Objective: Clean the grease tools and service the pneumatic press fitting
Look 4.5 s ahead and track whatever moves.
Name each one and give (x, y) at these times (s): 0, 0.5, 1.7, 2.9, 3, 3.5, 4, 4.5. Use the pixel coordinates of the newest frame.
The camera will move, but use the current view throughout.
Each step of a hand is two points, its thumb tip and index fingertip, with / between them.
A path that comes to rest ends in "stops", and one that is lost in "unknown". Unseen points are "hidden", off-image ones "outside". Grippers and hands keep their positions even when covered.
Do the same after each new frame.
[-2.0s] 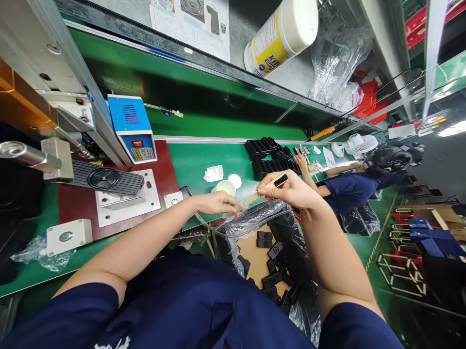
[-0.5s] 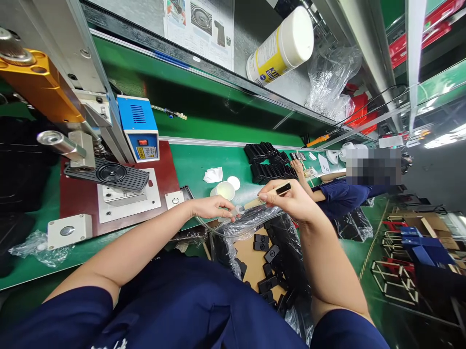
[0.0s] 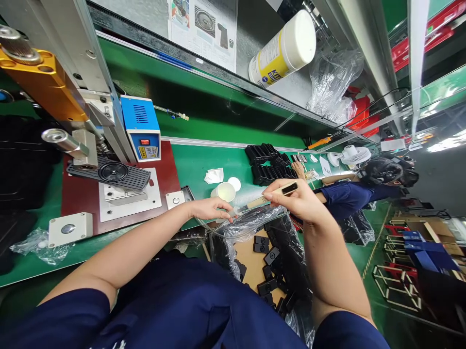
wooden-handled metal spatula: (267, 198) (268, 197) (265, 196) (265, 198) (265, 200) (275, 194) (266, 198) (277, 194)
left hand: (234, 218)/(234, 223) (239, 217)/(239, 223) (242, 216)/(242, 222) (237, 216)/(240, 225) (236, 217)/(240, 225) (236, 214)/(240, 223) (237, 216)/(242, 223) (238, 214)/(244, 222)
right hand: (260, 196)/(263, 197) (265, 194)/(266, 194) (263, 191)/(266, 193) (263, 202)/(261, 200) (265, 205)/(261, 203) (276, 196)/(273, 194) (265, 204)/(262, 202) (278, 198)/(274, 196)

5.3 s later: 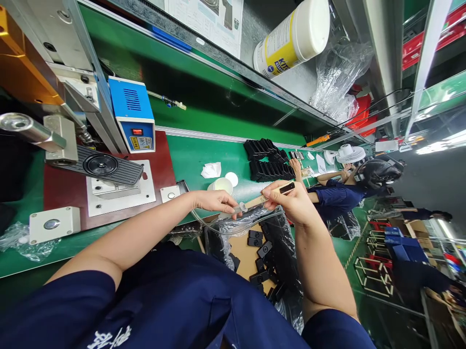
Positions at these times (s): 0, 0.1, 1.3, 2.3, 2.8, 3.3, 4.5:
wooden-handled metal spatula: (266, 197) (270, 195) (240, 184) (235, 186) (235, 190) (235, 192) (271, 198)
small translucent syringe barrel: (240, 207) (240, 207) (217, 208) (219, 207) (219, 207) (218, 207) (222, 194)
left hand: (237, 214)/(238, 220) (237, 214)/(238, 219) (216, 212)/(217, 208) (220, 210)/(219, 206) (220, 210)/(219, 207) (219, 211)/(219, 207) (223, 197)/(221, 192)
right hand: (264, 193)/(264, 195) (267, 190)/(267, 192) (241, 182)/(240, 183) (233, 185)/(233, 186) (236, 186)/(235, 189) (237, 187)/(236, 190) (283, 196)/(278, 196)

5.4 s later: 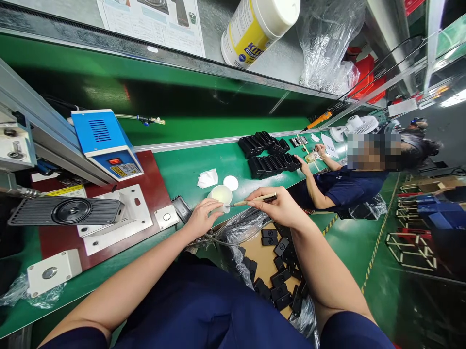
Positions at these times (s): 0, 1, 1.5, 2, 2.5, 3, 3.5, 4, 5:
wooden-handled metal spatula: (251, 202) (270, 208) (254, 209) (252, 213) (262, 210) (249, 200) (247, 210) (265, 208) (247, 216)
left hand: (222, 213)/(224, 206) (222, 217)/(227, 217) (221, 217)/(225, 211) (221, 214)/(226, 209) (221, 216)/(228, 214) (220, 208)/(222, 203) (224, 210)/(224, 203) (218, 208)/(218, 201) (219, 214)/(225, 210)
right hand: (248, 203)/(247, 203) (275, 212)/(270, 209) (248, 206)/(253, 210) (249, 219)/(245, 216) (263, 220)/(255, 219) (243, 197)/(247, 200) (244, 217)/(239, 214) (271, 216)/(267, 211) (244, 221)/(237, 223)

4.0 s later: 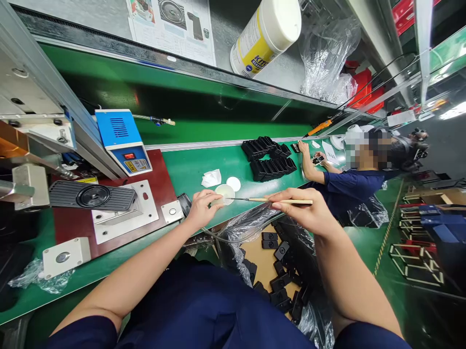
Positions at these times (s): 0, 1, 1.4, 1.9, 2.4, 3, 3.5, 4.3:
wooden-handled metal spatula: (268, 200) (251, 208) (257, 199) (260, 193) (247, 189) (235, 191) (238, 190) (240, 199)
small translucent syringe barrel: (222, 201) (228, 209) (229, 210) (224, 204) (222, 215) stops
left hand: (222, 204)/(222, 198) (223, 210)/(229, 207) (223, 211)/(231, 207) (219, 204)/(224, 199) (218, 219)/(221, 215) stops
right hand: (274, 207)/(269, 203) (247, 213)/(241, 215) (253, 203)/(252, 205) (261, 188)/(264, 191) (247, 188)/(248, 189) (233, 194)/(232, 193) (237, 188)/(238, 189) (243, 195)/(242, 198)

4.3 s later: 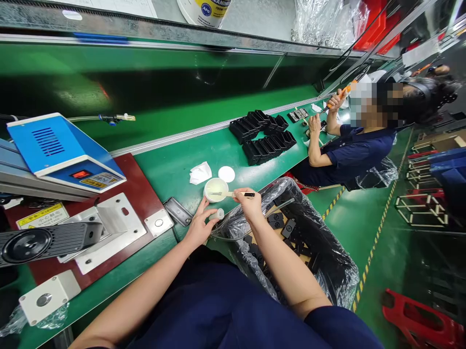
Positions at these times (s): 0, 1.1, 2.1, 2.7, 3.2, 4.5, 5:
wooden-handled metal spatula: (232, 194) (233, 196) (266, 203) (253, 205) (241, 204) (244, 202) (236, 224)
small translucent syringe barrel: (218, 214) (219, 212) (211, 201) (214, 207) (219, 208) (217, 212) (219, 218)
left hand: (216, 218)/(218, 213) (217, 216)/(217, 212) (209, 204)/(210, 198) (211, 211)/(212, 204) (215, 213)/(217, 205) (212, 216)/(216, 209) (213, 223)/(221, 218)
right hand: (234, 189)/(236, 192) (237, 193)/(239, 195) (282, 203)/(282, 199) (255, 202)/(257, 201) (238, 211)/(237, 207) (244, 199)/(248, 197) (236, 234)/(231, 234)

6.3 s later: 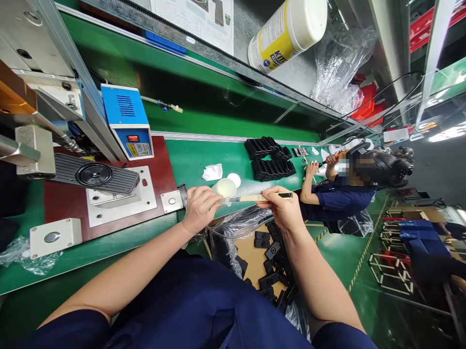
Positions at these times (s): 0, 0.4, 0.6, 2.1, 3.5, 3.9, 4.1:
wooden-handled metal spatula: (258, 198) (258, 201) (256, 203) (263, 204) (273, 194) (247, 187) (238, 184)
left hand: (220, 202)/(222, 199) (222, 206)/(225, 202) (222, 208)/(227, 204) (225, 209)/(231, 204) (218, 203)/(223, 198) (220, 213)/(222, 209) (223, 212)/(225, 209)
right hand: (263, 190)/(265, 193) (258, 201)/(258, 202) (253, 207)/(250, 205) (263, 207)/(260, 206) (279, 192)/(278, 193) (246, 185)/(245, 187) (237, 183)/(236, 184)

